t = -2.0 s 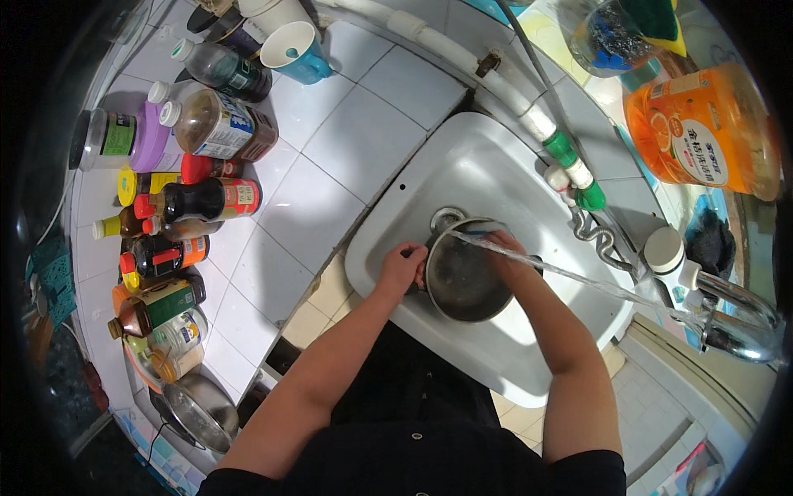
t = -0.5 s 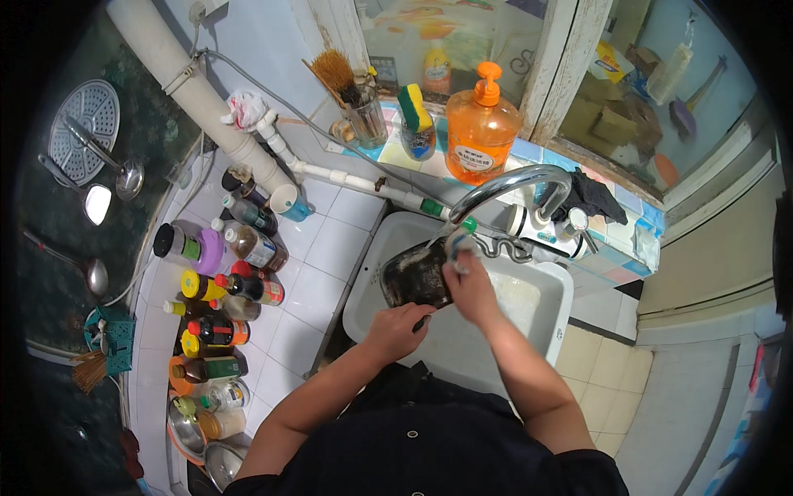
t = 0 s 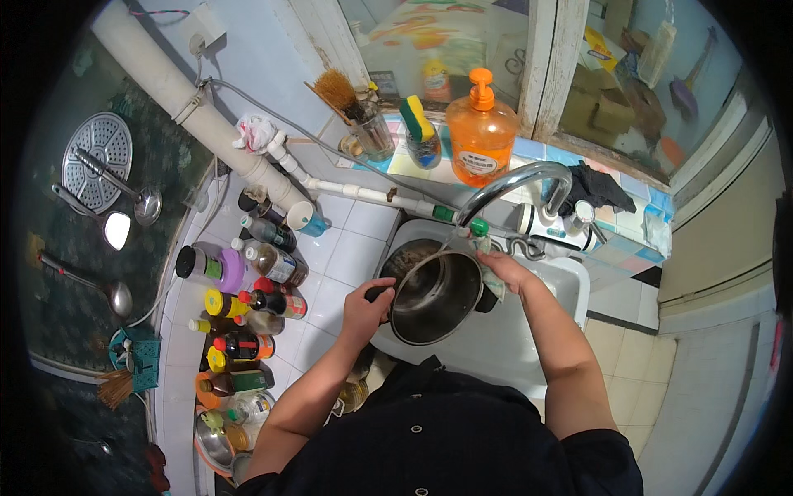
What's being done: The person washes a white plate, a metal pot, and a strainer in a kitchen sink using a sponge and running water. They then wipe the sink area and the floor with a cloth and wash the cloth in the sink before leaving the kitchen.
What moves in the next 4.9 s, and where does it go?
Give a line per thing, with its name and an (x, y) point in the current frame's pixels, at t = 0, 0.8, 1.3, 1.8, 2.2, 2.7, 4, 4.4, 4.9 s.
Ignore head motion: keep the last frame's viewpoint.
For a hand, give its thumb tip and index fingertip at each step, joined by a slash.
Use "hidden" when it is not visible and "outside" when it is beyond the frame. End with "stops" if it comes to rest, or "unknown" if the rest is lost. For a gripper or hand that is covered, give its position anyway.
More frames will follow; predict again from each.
metal pot with black handles: (431, 293) (436, 281) (422, 278) (428, 264) (438, 277) (411, 277) (436, 277) (431, 278) (430, 299)
grey striped dishcloth: (492, 279) (418, 290) (423, 251) (384, 260) (435, 216) (435, 305) (422, 297) (446, 281) (457, 292)
left hand: (391, 290)/(394, 283) (376, 291)/(385, 272) (355, 295)/(365, 271) (362, 294)/(372, 270) (383, 302)/(391, 282) (349, 285)/(362, 265) (382, 287)/(391, 268) (369, 290)/(380, 270) (370, 279)/(378, 276)
right hand: (480, 250)/(474, 255) (399, 314)/(394, 307) (442, 272)/(431, 258) (375, 277)/(373, 260) (436, 210)/(441, 219) (435, 313)/(434, 311) (403, 312)/(401, 304) (441, 314)/(454, 300) (456, 304)/(451, 297)

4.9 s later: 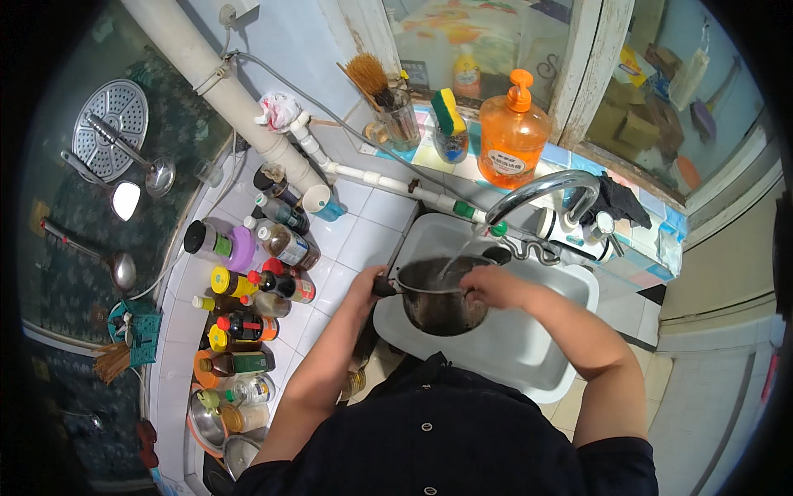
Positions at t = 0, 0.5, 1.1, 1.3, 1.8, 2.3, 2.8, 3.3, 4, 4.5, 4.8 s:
metal pot with black handles: (444, 295) (451, 305) (441, 285) (443, 286) (432, 261) (455, 298) (438, 279) (415, 304) (433, 287) (384, 249) (368, 238)
grey striped dishcloth: (472, 290) (475, 249) (471, 257) (470, 260) (467, 266) (474, 277) (480, 287) (486, 296) stops
left hand: (386, 270)/(393, 267) (437, 285)/(438, 289) (402, 255)/(416, 261) (391, 259)/(411, 263) (406, 259)/(417, 254) (440, 283)/(447, 287) (449, 333)/(447, 327) (428, 285)/(431, 278) (411, 322)/(414, 321) (375, 310)/(324, 288) (350, 303)/(299, 272)
right hand: (470, 303)/(466, 295) (472, 260)/(475, 241) (479, 243)/(467, 248) (500, 256)/(474, 262) (456, 293)/(463, 273) (473, 253)/(471, 250) (467, 303)/(465, 288) (459, 312)/(456, 277) (478, 290)/(468, 268) (608, 243)/(619, 227) (611, 237)/(616, 241)

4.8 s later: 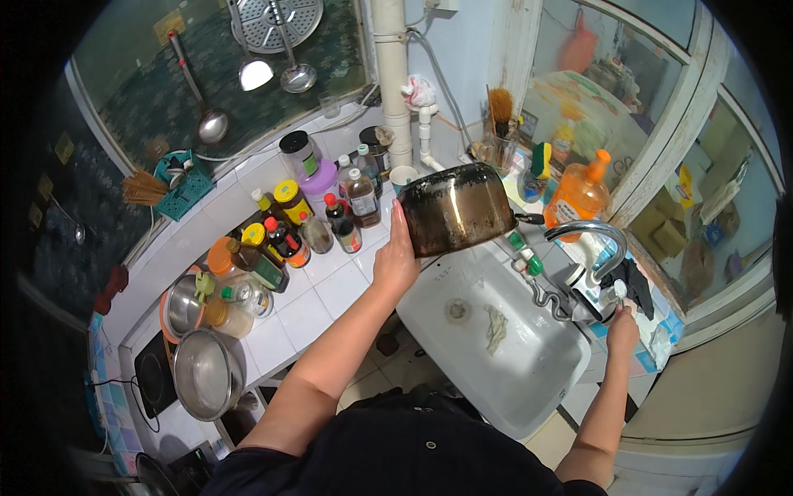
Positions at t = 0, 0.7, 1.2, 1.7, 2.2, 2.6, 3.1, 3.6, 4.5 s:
metal pot with black handles: (456, 210) (358, 307) (392, 335) (326, 390) (251, 430) (203, 439) outside outside outside
left hand: (410, 253)/(391, 205) (355, 352)/(362, 348) (382, 384)/(376, 371) (345, 461)/(321, 442) (267, 490)/(254, 476) outside/(213, 489) outside outside outside
right hand: (620, 307)/(622, 314) (505, 343)/(503, 340) (431, 349)/(426, 337) (375, 388)/(365, 383) (290, 433)/(281, 423) (233, 453)/(227, 433) (201, 477)/(203, 477) outside outside

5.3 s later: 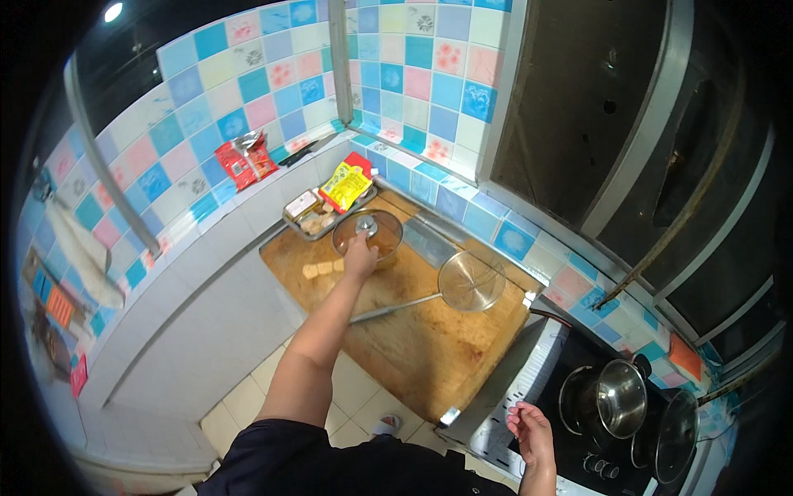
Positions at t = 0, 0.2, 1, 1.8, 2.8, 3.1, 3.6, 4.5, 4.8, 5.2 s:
small glass lid with metal knob: (368, 236) (368, 239) (602, 371) (623, 388) stops
long-handled wire mesh strainer: (471, 281) (471, 281) (471, 281) (471, 281) (465, 279) (518, 429) outside hidden hidden hidden
left hand: (375, 248)/(366, 232) (376, 234)/(369, 214) (617, 364)/(624, 348) (631, 389)/(643, 375) (395, 314)/(393, 310) (431, 397)/(437, 392) outside unknown
right hand: (527, 410)/(521, 406) (527, 405)/(522, 400) (608, 444)/(590, 439) (590, 415)/(592, 404) (518, 414)/(513, 406) (536, 487)/(536, 475) outside unknown

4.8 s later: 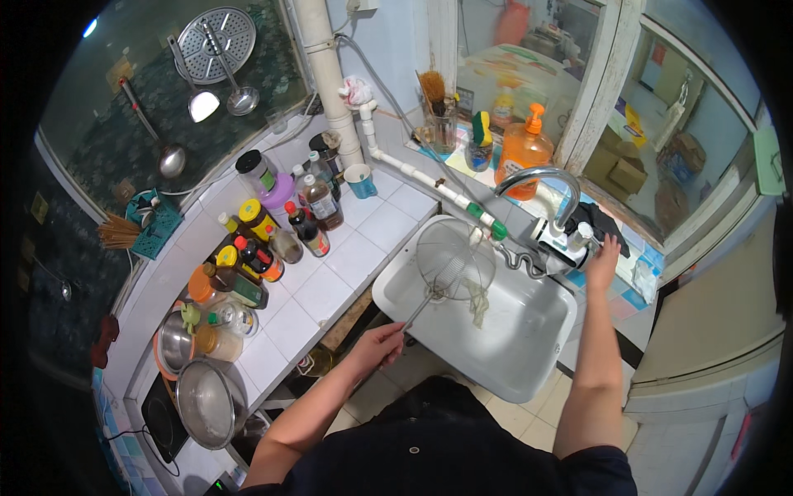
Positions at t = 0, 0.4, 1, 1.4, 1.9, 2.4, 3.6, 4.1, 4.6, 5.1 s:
long-handled wire mesh strainer: (455, 260) (470, 233) (464, 247) (445, 227) (461, 221) (453, 231) (474, 310) (466, 301) (453, 280) (390, 287)
left hand: (400, 336)/(408, 328) (420, 304)/(425, 296) (408, 315)/(408, 305) (399, 309)/(400, 296) (420, 297)/(418, 281) (446, 283)/(452, 291) (472, 250)/(483, 257) (431, 210)/(440, 213) (407, 199)/(408, 200) (365, 216)/(368, 213)
right hand: (598, 249)/(605, 235) (485, 220)/(486, 207) (449, 215)/(452, 221) (471, 199)/(470, 211) (477, 221)/(464, 214) (437, 253)/(442, 245) (469, 204)/(467, 215) (464, 281)/(463, 257) (462, 302)/(471, 268) (419, 274)/(410, 272)

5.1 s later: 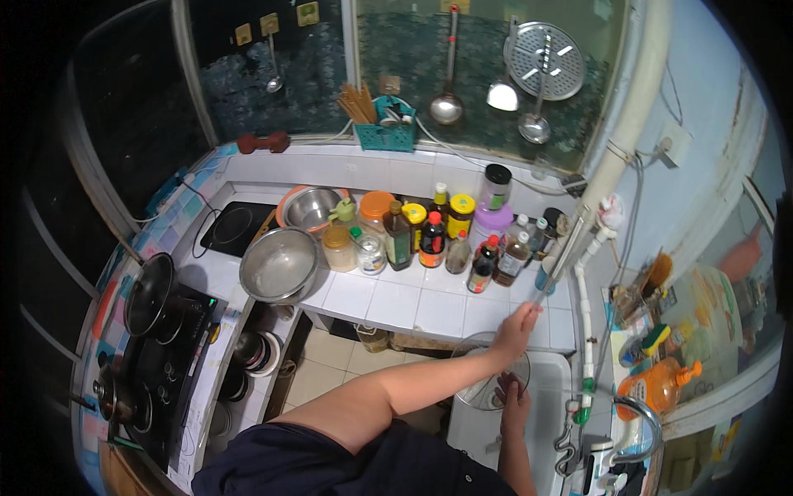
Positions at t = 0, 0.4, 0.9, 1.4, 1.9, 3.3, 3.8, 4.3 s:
grey striped dishcloth: (512, 433) (512, 433) (512, 433) (512, 433) (512, 433) (514, 427) (514, 408) (472, 495)
long-handled wire mesh strainer: (489, 371) (352, 235) (286, 142) (292, 126) (306, 124) hidden hidden hidden
left hand: (533, 312)/(536, 310) (360, 162)/(360, 152) (294, 86)/(293, 82) (300, 74)/(299, 69) (306, 85)/(305, 81) (476, 381)/(476, 380) stops
right hand: (512, 383)/(508, 374) (502, 339)/(494, 338) (482, 303)/(484, 301) (478, 313)/(480, 314) (473, 324)/(471, 323) (502, 442)/(517, 433) (504, 417)/(515, 407) outside

